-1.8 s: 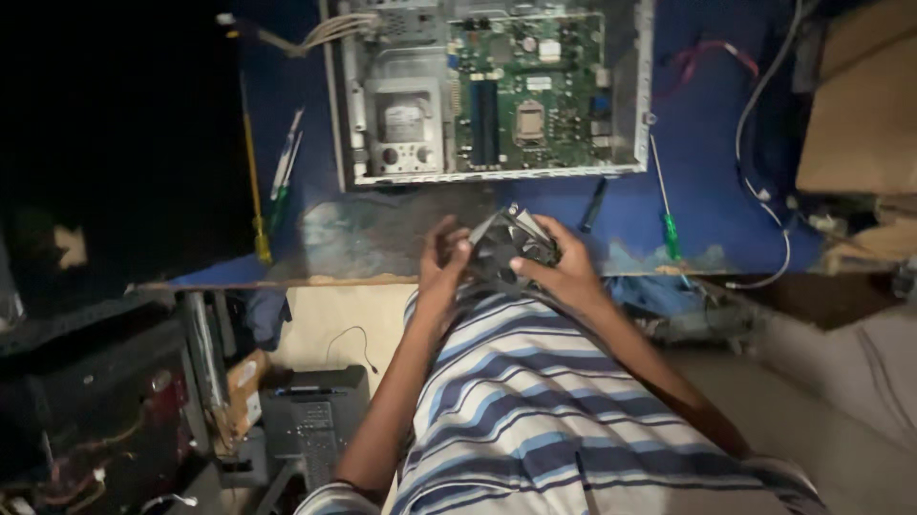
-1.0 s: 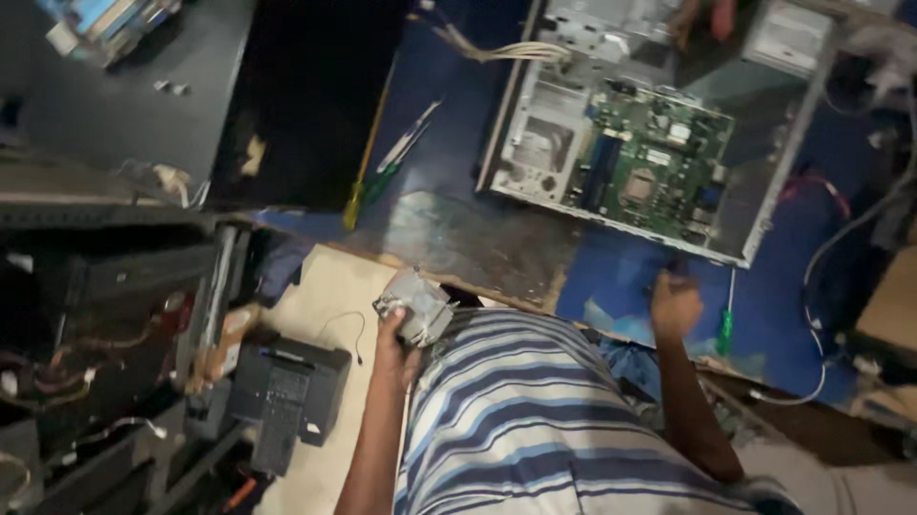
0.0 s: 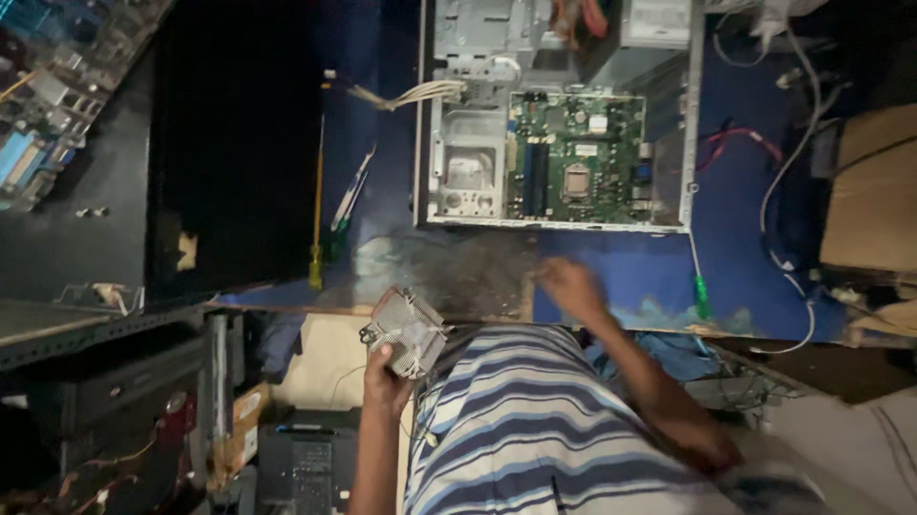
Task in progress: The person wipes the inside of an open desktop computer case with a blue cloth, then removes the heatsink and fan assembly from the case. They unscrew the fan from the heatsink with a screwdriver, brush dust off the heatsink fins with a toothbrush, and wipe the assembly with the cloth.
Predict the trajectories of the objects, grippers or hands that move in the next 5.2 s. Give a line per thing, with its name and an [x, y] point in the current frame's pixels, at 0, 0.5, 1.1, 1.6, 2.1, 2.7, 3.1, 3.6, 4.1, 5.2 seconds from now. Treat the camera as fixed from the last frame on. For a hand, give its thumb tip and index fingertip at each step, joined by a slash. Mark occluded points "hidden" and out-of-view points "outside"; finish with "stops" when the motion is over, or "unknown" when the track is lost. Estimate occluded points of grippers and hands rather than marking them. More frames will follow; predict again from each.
CPU heatsink and fan assembly: [408, 330] [436, 317] [398, 370] [384, 358] [369, 344] [411, 297] [414, 280] [489, 235] [551, 199] [631, 152]
white and blue toothbrush: [352, 190] [352, 190] [352, 190] [352, 190] [333, 166] [585, 239] [582, 286] [662, 305] [681, 255] [678, 268]
open desktop computer case: [556, 103] [556, 103] [556, 103] [556, 103] [556, 103] [558, 107] [558, 143] [567, 206] [579, 213] [579, 213]
black-handled screwdriver: [452, 262] [397, 224] stops
green-handled screwdriver: [699, 283] [693, 291] [377, 268] [336, 222] stops
left hand: [388, 347]/[394, 301] [420, 331]/[423, 277] [381, 397]/[385, 322] [354, 388]/[373, 332] [330, 378]/[349, 294] [369, 314]/[402, 278] [373, 297]/[412, 229] [449, 244]/[488, 186] [516, 214]/[556, 121] [546, 94]/[640, 81]
right hand: [537, 271]/[535, 257] [689, 306]/[688, 294] [359, 258]/[366, 250] [349, 199]/[347, 192] [336, 197]/[330, 192] [550, 233]/[565, 212] [559, 282]/[558, 260] [640, 303]/[632, 302] [677, 301]/[673, 277] [672, 297]/[648, 286]

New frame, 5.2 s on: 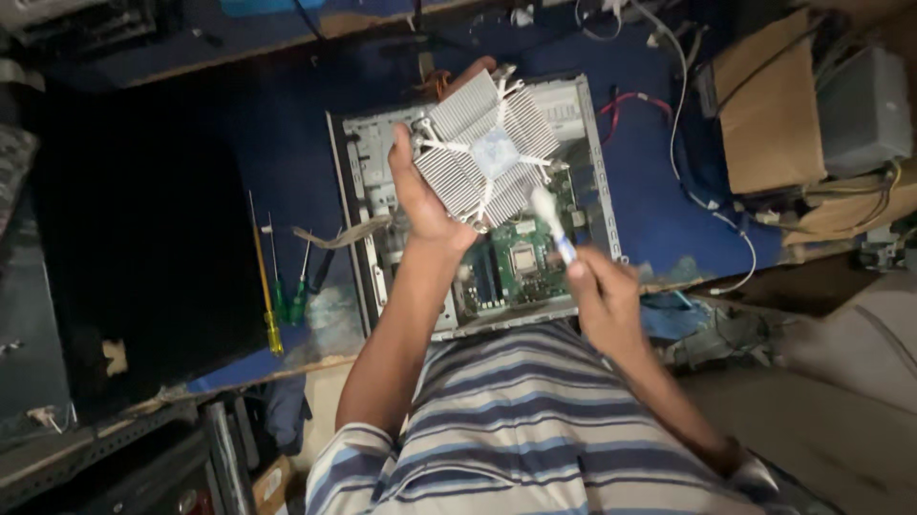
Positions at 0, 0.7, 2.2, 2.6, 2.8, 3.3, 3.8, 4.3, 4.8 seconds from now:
CPU heatsink and fan assembly: [487, 150] [494, 102] [409, 72] [397, 82] [411, 88] [450, 95] [441, 99] [445, 114] [462, 169]
white and blue toothbrush: [562, 240] [560, 216] [512, 202] [504, 221] [504, 209] [545, 215] [569, 206] [547, 196] [584, 176]
left hand: [389, 123]/[473, 87] [380, 85]/[466, 50] [375, 164]/[313, 45] [361, 188]/[296, 66] [318, 176]/[323, 40] [297, 99]/[403, 11] [308, 86]/[410, 17] [336, 75]/[431, 40] [382, 96]/[459, 99]
right hand: [582, 266]/[563, 262] [586, 234]/[576, 217] [527, 242]/[527, 192] [522, 251]/[523, 203] [533, 244]/[526, 202] [561, 224]/[551, 184] [572, 216]/[562, 176] [587, 208]/[569, 174] [599, 175]/[585, 167]

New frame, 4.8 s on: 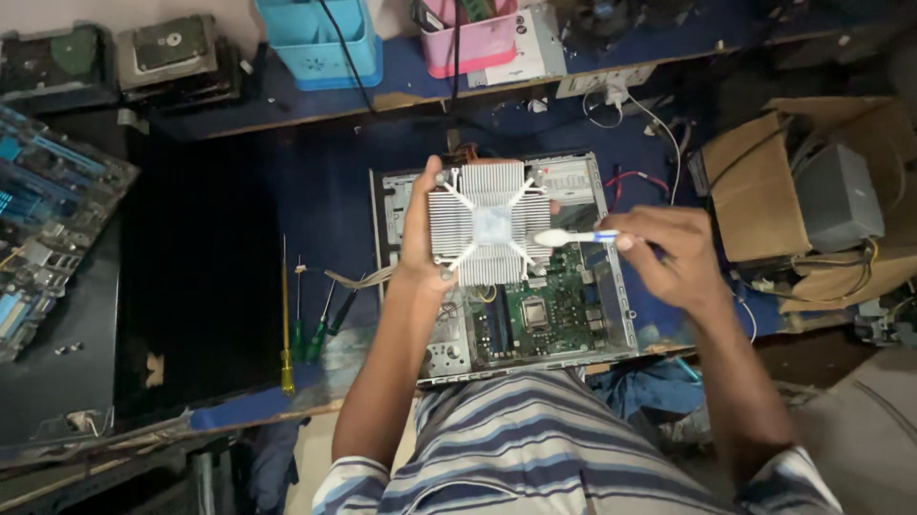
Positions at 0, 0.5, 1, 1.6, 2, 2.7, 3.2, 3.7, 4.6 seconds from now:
CPU heatsink and fan assembly: [490, 223] [491, 241] [499, 265] [541, 316] [535, 272] [466, 198] [444, 200] [438, 213] [466, 219]
white and blue toothbrush: [596, 236] [589, 250] [623, 250] [573, 240] [605, 221] [533, 269] [538, 264] [551, 245] [564, 240]
left hand: [428, 160]/[491, 166] [433, 173]/[485, 181] [455, 190]/[508, 216] [517, 241]/[557, 264] [442, 244]/[481, 202] [385, 187]/[442, 152] [374, 187]/[426, 139] [363, 192]/[425, 145] [414, 194]/[451, 159]
right hand: [611, 234]/[598, 228] [610, 250]/[605, 240] [629, 244]/[620, 233] [562, 282]/[551, 268] [576, 246]/[558, 245] [543, 277]/[542, 280] [544, 268]/[542, 264] [567, 259]/[561, 258] [580, 246]/[591, 239]

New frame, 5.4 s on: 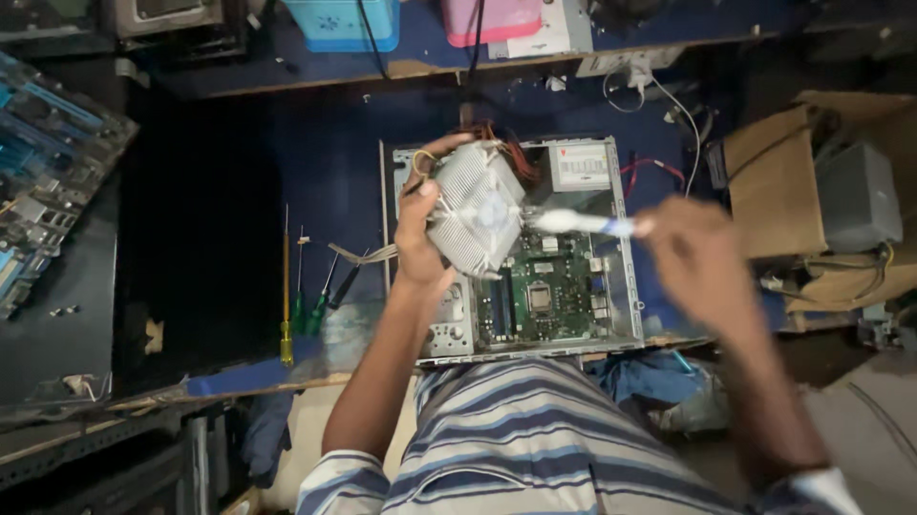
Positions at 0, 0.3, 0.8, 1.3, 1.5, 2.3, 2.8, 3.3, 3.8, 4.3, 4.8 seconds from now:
CPU heatsink and fan assembly: [477, 209] [501, 231] [475, 225] [473, 226] [469, 223] [544, 219] [544, 221] [480, 192] [483, 188] [482, 186] [493, 184]
white and blue toothbrush: [608, 226] [574, 193] [564, 201] [598, 211] [592, 230] [645, 212] [661, 197] [678, 191] [569, 261] [561, 245] [563, 255]
left hand: [445, 190]/[471, 141] [482, 214]/[513, 161] [420, 203]/[484, 157] [413, 190]/[477, 157] [419, 196]/[471, 158] [521, 304]/[558, 246] [460, 244]/[521, 136] [424, 205]/[465, 107] [466, 207]/[464, 104] [489, 220]/[474, 103] [501, 213]/[474, 104]
right hand: [627, 224]/[620, 225] [601, 179]/[609, 174] [588, 190]/[592, 199] [604, 209]/[607, 210] [612, 222]/[615, 219] [584, 240]/[577, 210] [603, 238]/[574, 194] [669, 224]/[673, 201] [636, 292]/[584, 242] [644, 287]/[586, 224] [613, 310]/[588, 248]

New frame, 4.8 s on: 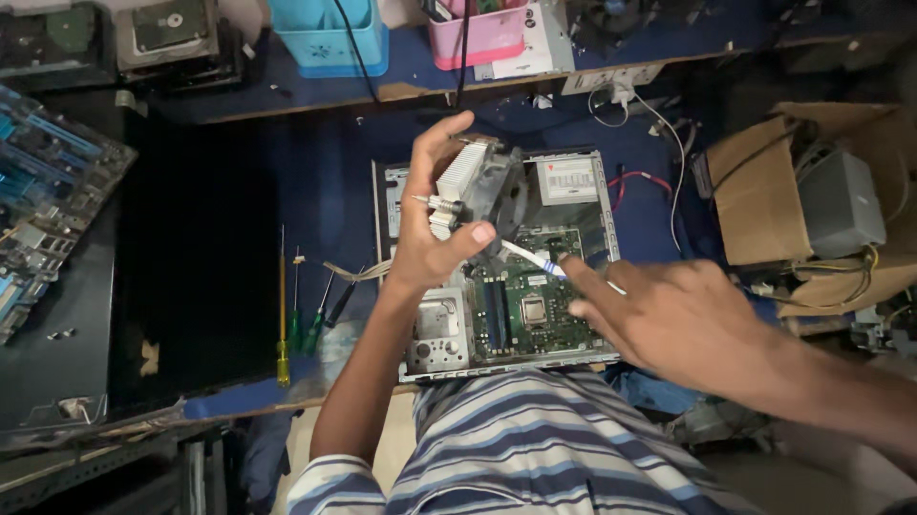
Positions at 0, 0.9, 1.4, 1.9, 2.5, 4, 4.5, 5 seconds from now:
CPU heatsink and fan assembly: [480, 200] [462, 224] [478, 230] [482, 207] [456, 200] [530, 301] stops
white and blue toothbrush: [552, 267] [645, 221] [565, 231] [508, 275] [563, 301] [615, 273] [636, 259] [601, 283]
left hand: [487, 228]/[460, 124] [441, 232]/[466, 145] [418, 211]/[460, 148] [401, 195]/[446, 153] [374, 171]/[435, 134] [462, 287]/[535, 186] [474, 316]/[547, 197] [473, 302]/[536, 200]
right hand: [602, 320]/[576, 259] [690, 261]/[649, 220] [624, 278]/[586, 229] [563, 339]/[531, 292] [627, 332]/[581, 296] [700, 283]/[660, 268] [725, 253]/[651, 245] [705, 273]/[642, 264]

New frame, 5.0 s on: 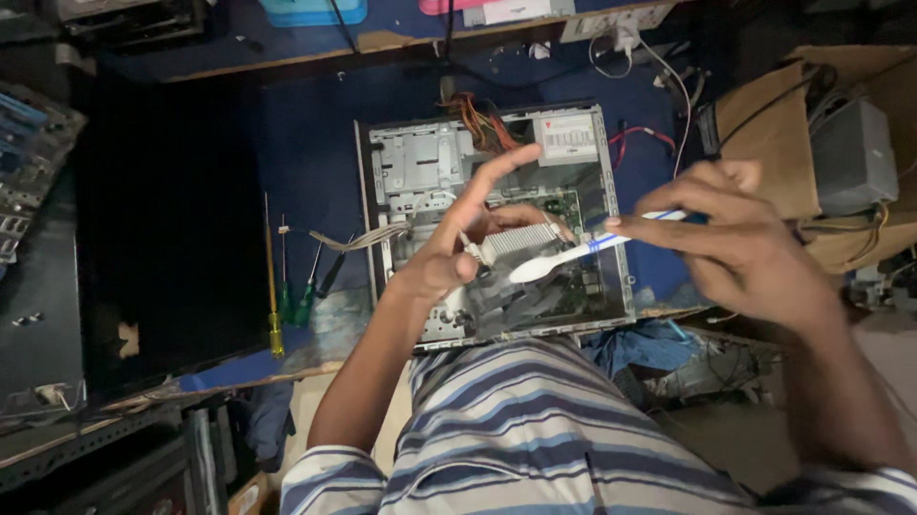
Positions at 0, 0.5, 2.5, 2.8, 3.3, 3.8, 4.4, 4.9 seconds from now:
CPU heatsink and fan assembly: [524, 275] [449, 293] hidden [416, 291] [560, 312] [534, 290] [505, 272] [536, 284]
white and blue toothbrush: [599, 245] [650, 249] stops
blue cloth: [642, 348] [642, 348] [627, 387] [669, 366] [800, 390] [588, 390] [578, 379] [588, 342]
left hand: [462, 272]/[530, 158] [395, 265]/[432, 219] [405, 342]/[402, 306] [392, 319]/[400, 277] [501, 323]/[551, 250] [502, 327]/[524, 223] [481, 315]/[496, 206] [547, 340]/[518, 226]
right hand: [709, 232]/[642, 225] [675, 262]/[683, 243] [632, 346]/[641, 345] [690, 367]/[710, 362] [852, 402]/[876, 376] [609, 404]/[575, 355] [572, 380]/[578, 343] [595, 333]/[604, 316]

